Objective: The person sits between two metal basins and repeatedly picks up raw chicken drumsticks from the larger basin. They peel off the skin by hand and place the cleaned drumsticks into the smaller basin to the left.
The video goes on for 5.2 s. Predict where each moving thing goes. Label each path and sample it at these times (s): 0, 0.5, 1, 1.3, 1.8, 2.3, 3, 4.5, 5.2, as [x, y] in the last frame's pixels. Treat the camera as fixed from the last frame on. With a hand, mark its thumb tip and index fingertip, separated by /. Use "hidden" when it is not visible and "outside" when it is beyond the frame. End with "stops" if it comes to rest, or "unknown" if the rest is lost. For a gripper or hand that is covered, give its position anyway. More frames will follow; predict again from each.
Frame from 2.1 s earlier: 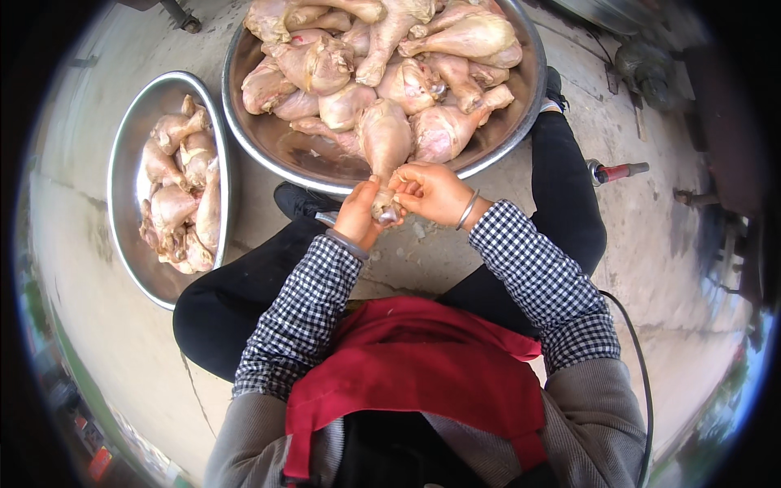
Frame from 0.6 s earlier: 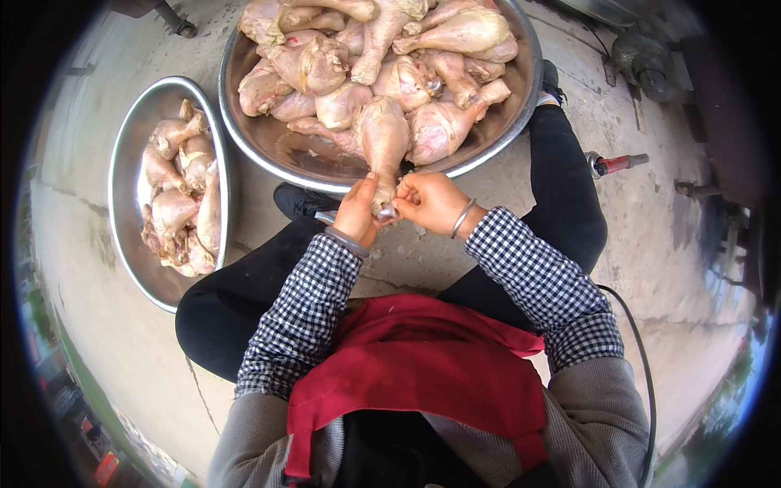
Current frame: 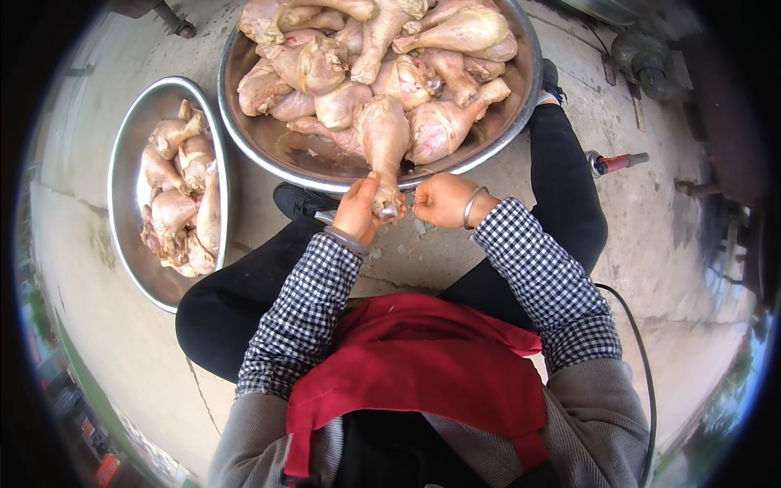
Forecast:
raw chicken drumstick: [383, 144] [384, 141] [387, 137] [366, 125] stops
left hand: [372, 171]/[392, 179] [368, 171]/[393, 179] [400, 181]/[398, 184] [376, 176]/[349, 166] [386, 188]/[358, 172] stops
right hand: [418, 206]/[426, 203] [431, 215]/[434, 207] [418, 232]/[414, 218] [415, 210]/[406, 199] [376, 150]/[381, 142] [386, 150]/[394, 147] [375, 140]/[378, 139] [378, 180]/[374, 175] [391, 166]/[388, 167]

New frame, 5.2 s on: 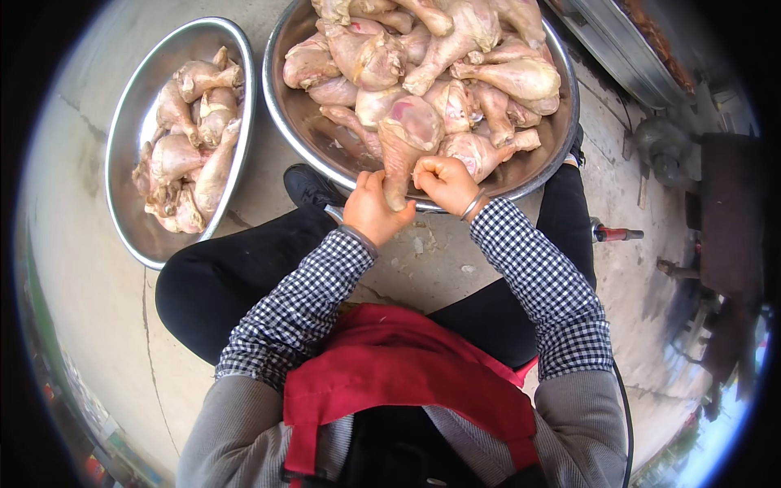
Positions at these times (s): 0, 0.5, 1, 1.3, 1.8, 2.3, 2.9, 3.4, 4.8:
right hand: [416, 182]/[413, 182] [413, 183]/[414, 180] [432, 175]/[430, 173] [424, 174]/[424, 175] [397, 201]/[401, 189] [407, 183]/[415, 180] [399, 199]/[408, 194] [422, 187]/[427, 184] [410, 186]/[418, 183]

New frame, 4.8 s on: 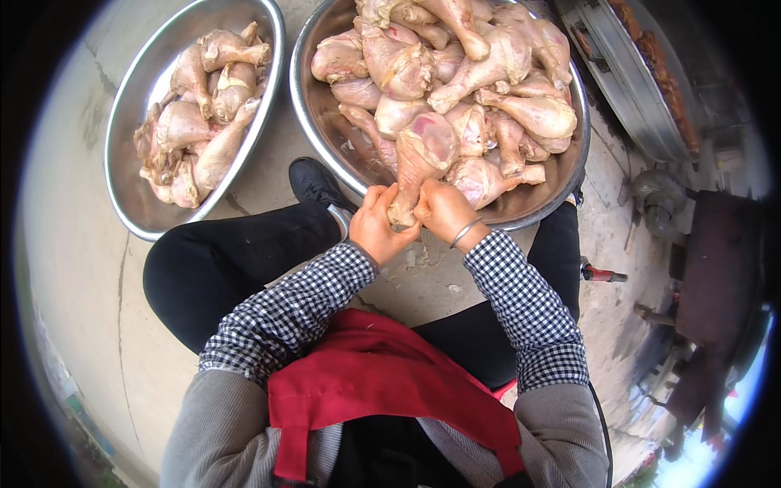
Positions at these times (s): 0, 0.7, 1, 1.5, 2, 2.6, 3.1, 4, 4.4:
left hand: [415, 226]/[394, 186] [416, 225]/[397, 186] [415, 226]/[398, 186] [414, 228]/[400, 187] [417, 228]/[396, 187] [390, 232]/[384, 203] [382, 221]/[387, 207] [414, 210]/[399, 212] [423, 221]/[396, 210]
right hand: [420, 202]/[427, 200] [427, 193]/[430, 189] [412, 206]/[409, 199] [408, 204]/[409, 198] [427, 203]/[426, 203] [431, 193]/[435, 193] [430, 202]/[429, 197] [415, 186]/[410, 180] [423, 190]/[421, 194]

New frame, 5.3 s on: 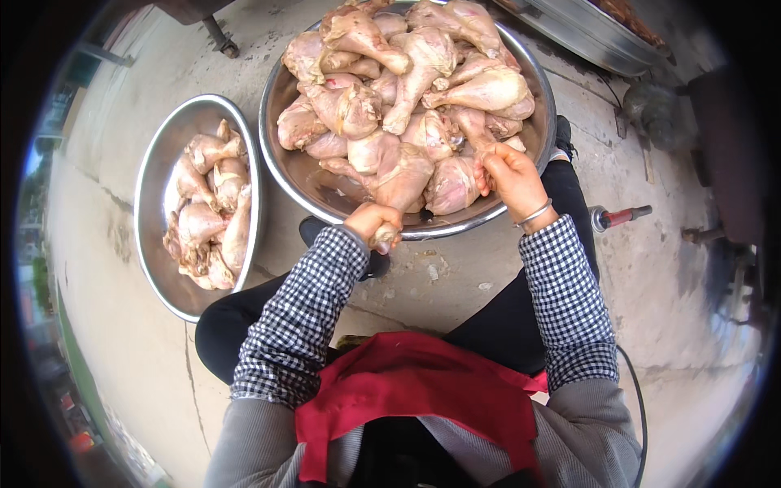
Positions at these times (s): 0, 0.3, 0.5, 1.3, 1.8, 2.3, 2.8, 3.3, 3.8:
raw chicken drumstick: [402, 183] [380, 185] [359, 182] [345, 194] [382, 194] [232, 178] [175, 203] stops
left hand: [396, 222]/[401, 223] [352, 245]/[403, 230] [322, 256]/[384, 230] [312, 294]/[376, 271] [341, 291]/[395, 271] [246, 210]/[260, 198] [212, 202]/[233, 197] [250, 184]/[246, 183] [240, 208]/[240, 210]
right hand: [483, 158]/[478, 169] [493, 151]/[488, 164] [479, 156]/[478, 172] [419, 171]/[410, 173] [428, 185]/[426, 186] [445, 189]/[448, 187] [416, 259]/[434, 268] [442, 278]/[438, 261] [440, 274]/[438, 260]

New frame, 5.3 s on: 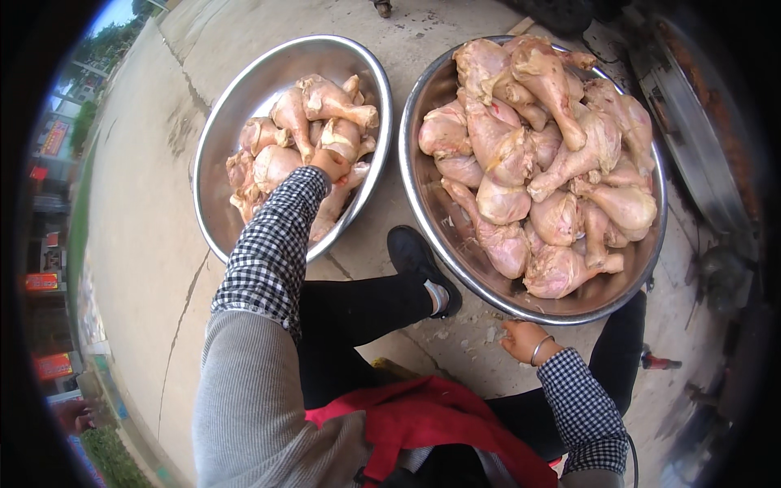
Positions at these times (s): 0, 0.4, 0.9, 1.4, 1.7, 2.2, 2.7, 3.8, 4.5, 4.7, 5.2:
raw chicken drumstick: [561, 271] [561, 271] [561, 271] [561, 271] [561, 271] [555, 264] [551, 263] [526, 250] [541, 228] [544, 221] [537, 230]
left hand: [349, 165]/[347, 170] [343, 171]/[339, 175] [451, 320]/[442, 307] [465, 363]/[460, 352] [464, 367]/[474, 358] [491, 361]/[484, 357] [498, 337]/[524, 303] [496, 271]/[503, 287] [526, 292]/[532, 280] [525, 289]/[527, 264] [503, 280]/[522, 263]
right hand: [502, 342]/[504, 329] [503, 342]/[505, 329] [503, 334]/[503, 330] [497, 356]/[498, 343] [577, 273]/[579, 276] [594, 267]/[600, 240] [601, 251]/[602, 243] [523, 291]/[510, 292] [520, 290]/[533, 285] [525, 267]/[523, 264] [527, 276]/[517, 268]

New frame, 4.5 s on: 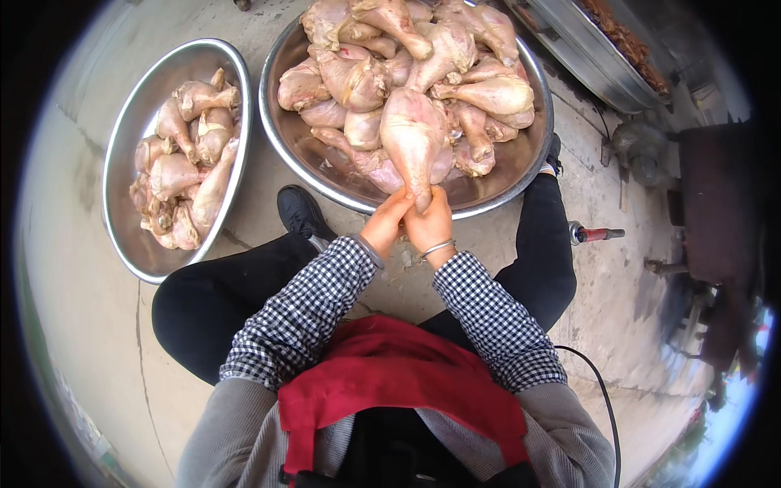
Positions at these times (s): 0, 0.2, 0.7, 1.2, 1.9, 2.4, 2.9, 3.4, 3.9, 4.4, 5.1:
left hand: [411, 195]/[419, 187] [408, 192]/[409, 173] [381, 189]/[401, 172] [361, 166]/[409, 181] [359, 164]/[413, 180] [361, 162]/[412, 179] [357, 165]/[412, 181] [375, 165]/[409, 181] [416, 203]/[396, 185] [378, 156]/[409, 172] [357, 150]/[402, 174]
right hand: [406, 197]/[421, 191] [407, 177]/[408, 177] [413, 184]/[402, 181] [401, 212]/[395, 199] [404, 202]/[399, 198] [403, 204]/[397, 203] [400, 196]/[400, 194] [430, 223]/[438, 226] [436, 255]/[431, 248] [429, 234]/[428, 224] [398, 188]/[396, 180]

